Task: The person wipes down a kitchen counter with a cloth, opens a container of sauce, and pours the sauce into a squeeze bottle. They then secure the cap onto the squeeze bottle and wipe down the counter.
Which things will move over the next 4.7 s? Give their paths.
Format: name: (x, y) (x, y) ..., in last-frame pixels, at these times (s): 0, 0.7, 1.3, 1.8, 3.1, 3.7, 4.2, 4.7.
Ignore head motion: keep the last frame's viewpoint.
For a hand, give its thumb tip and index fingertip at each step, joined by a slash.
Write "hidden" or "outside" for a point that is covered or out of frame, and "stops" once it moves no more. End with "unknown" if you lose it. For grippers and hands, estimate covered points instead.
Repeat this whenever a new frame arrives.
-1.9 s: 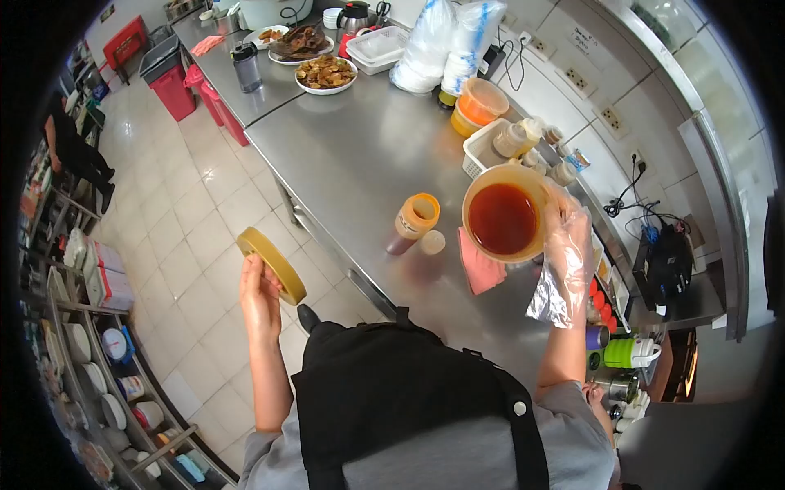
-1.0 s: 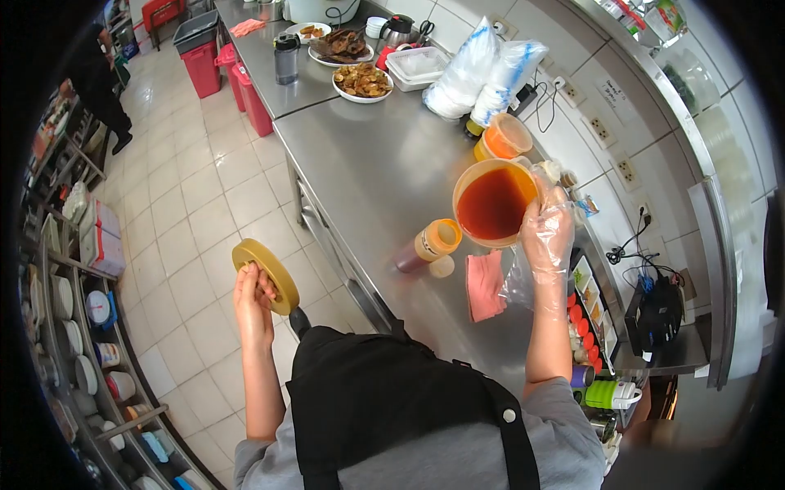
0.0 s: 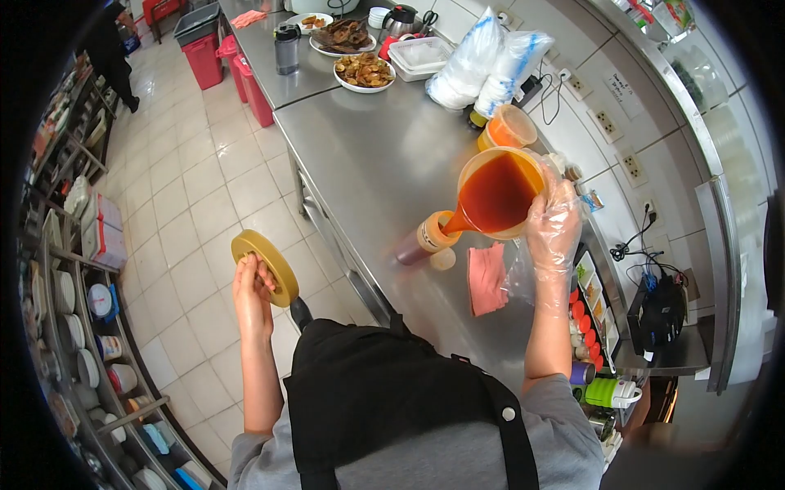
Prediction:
translucent sauce pitcher: (500, 194) (502, 192) (501, 191) (496, 192) (501, 206) (469, 314) (483, 321) (486, 325)
yellow pitcher lid: (266, 267) (266, 274) (270, 270) hidden (285, 228) (493, 313) (487, 318) (488, 321)
right hand: (544, 198)/(545, 164) (550, 195)/(549, 160) (547, 194)/(546, 160) (541, 195)/(541, 162) (539, 219)/(539, 201) (511, 332)/(501, 326) (502, 327)/(508, 316) (491, 334)/(495, 318)

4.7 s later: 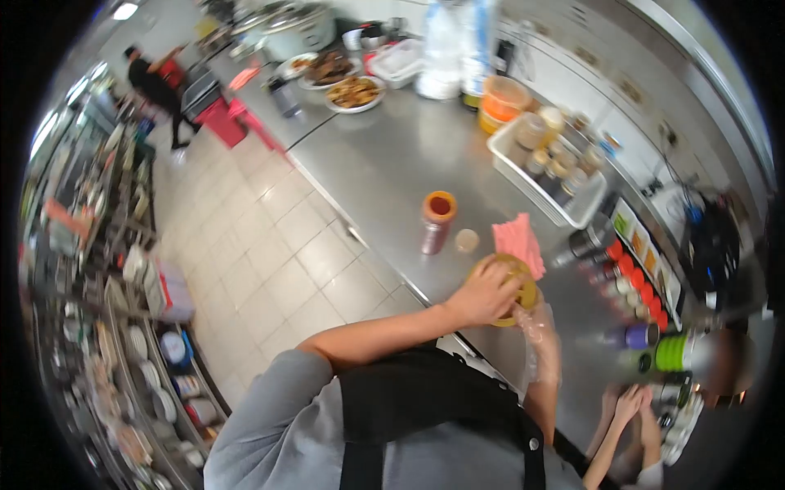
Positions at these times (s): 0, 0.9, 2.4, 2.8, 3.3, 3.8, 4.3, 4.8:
translucent sauce pitcher: (503, 294) (296, 315) hidden hidden hidden hidden hidden hidden
yellow pitcher lid: (504, 289) (300, 302) hidden hidden hidden hidden hidden hidden
pink cloth: (519, 244) (519, 244) (519, 244) (519, 244) (519, 244) (518, 248) (492, 268) (538, 267)
left hand: (511, 299)/(521, 278) (286, 301)/(280, 305) (292, 320)/(291, 322) (282, 331)/(281, 331) (298, 356)/(297, 354) (316, 305)/(317, 299) (413, 252)/(410, 219) (444, 239)/(423, 189)
right hand: (511, 303)/(517, 287) (312, 303)/(326, 287) (362, 194)/(365, 196) (320, 238)/(321, 240) (356, 317)/(353, 314) (487, 244)/(489, 239) (481, 284)/(486, 271) (516, 273)/(518, 267)

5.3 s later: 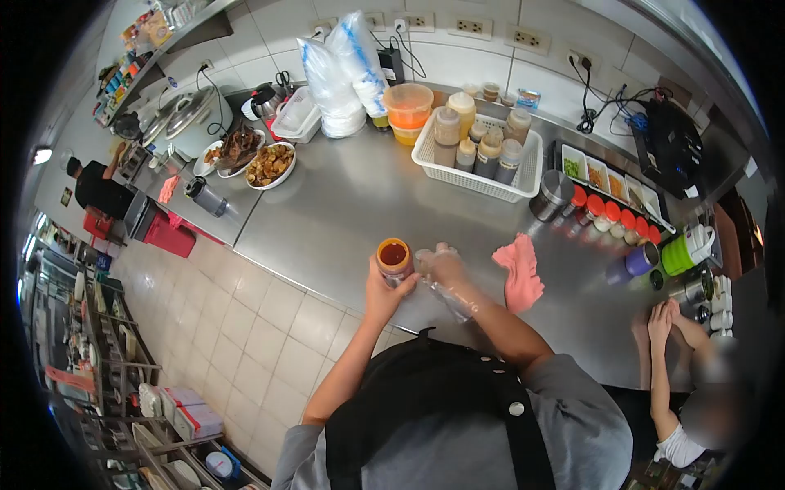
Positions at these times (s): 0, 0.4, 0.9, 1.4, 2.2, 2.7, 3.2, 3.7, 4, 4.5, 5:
squeeze bottle nozzle cap: (424, 258) (399, 242) (389, 259) (395, 258) (394, 258) (390, 261) (393, 262) (392, 263) (396, 262) (395, 266) (397, 258)
right hand: (426, 272)/(425, 251) (409, 255)/(385, 231) (393, 273)/(391, 265) (391, 272)/(395, 247) (384, 268)/(408, 258) (386, 270)/(400, 261) (386, 273)/(391, 253) (383, 277)/(391, 256) (387, 274)/(395, 250) (390, 280)/(397, 252) (388, 277)/(395, 245)

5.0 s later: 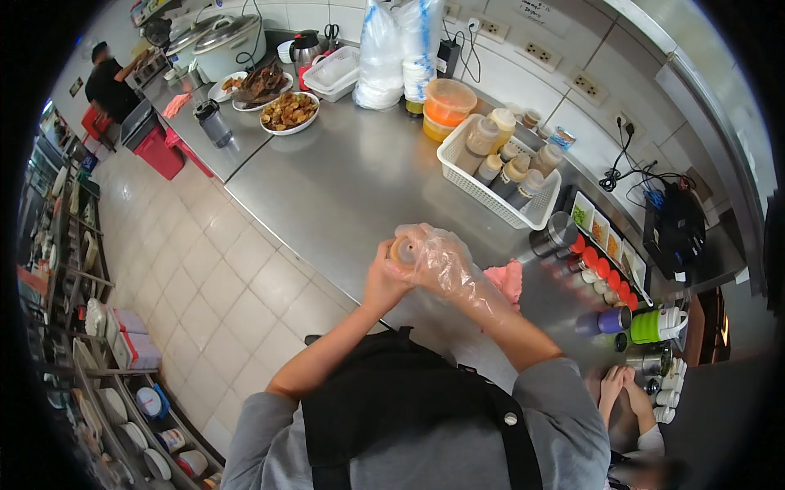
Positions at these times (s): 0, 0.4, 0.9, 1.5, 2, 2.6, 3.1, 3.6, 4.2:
red sauce squeeze bottle: (404, 255) (416, 261) (465, 239) (539, 120) (524, 130) (524, 138) stops
squeeze bottle nozzle cap: (406, 250) (417, 254) (489, 205) (556, 101) (530, 118) (527, 132) stops
pink cloth: (504, 285) (504, 285) (504, 285) (504, 285) (504, 285) (504, 285) (504, 285) (496, 298) (480, 270)
left hand: (425, 277)/(402, 241) (418, 310)/(390, 246) (391, 321)/(386, 281) (390, 327)/(384, 285) unknown
right hand: (392, 267)/(409, 237) (398, 279)/(420, 244) (464, 227)/(479, 201) (534, 104)/(558, 97) (519, 132)/(521, 127) (530, 183)/(533, 167) (515, 174)/(518, 159) (494, 264)/(502, 249) (481, 250)/(491, 242)

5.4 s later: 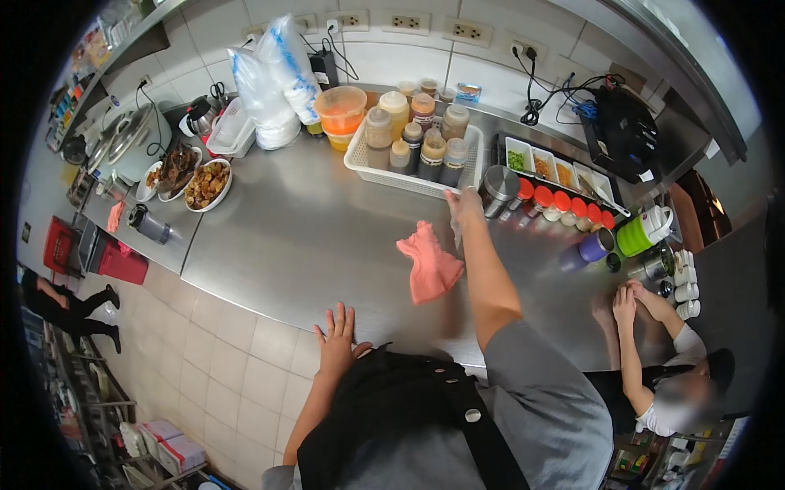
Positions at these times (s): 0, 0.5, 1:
right hand: (443, 188)/(459, 194) (445, 193)/(462, 204) (466, 191)/(471, 194)

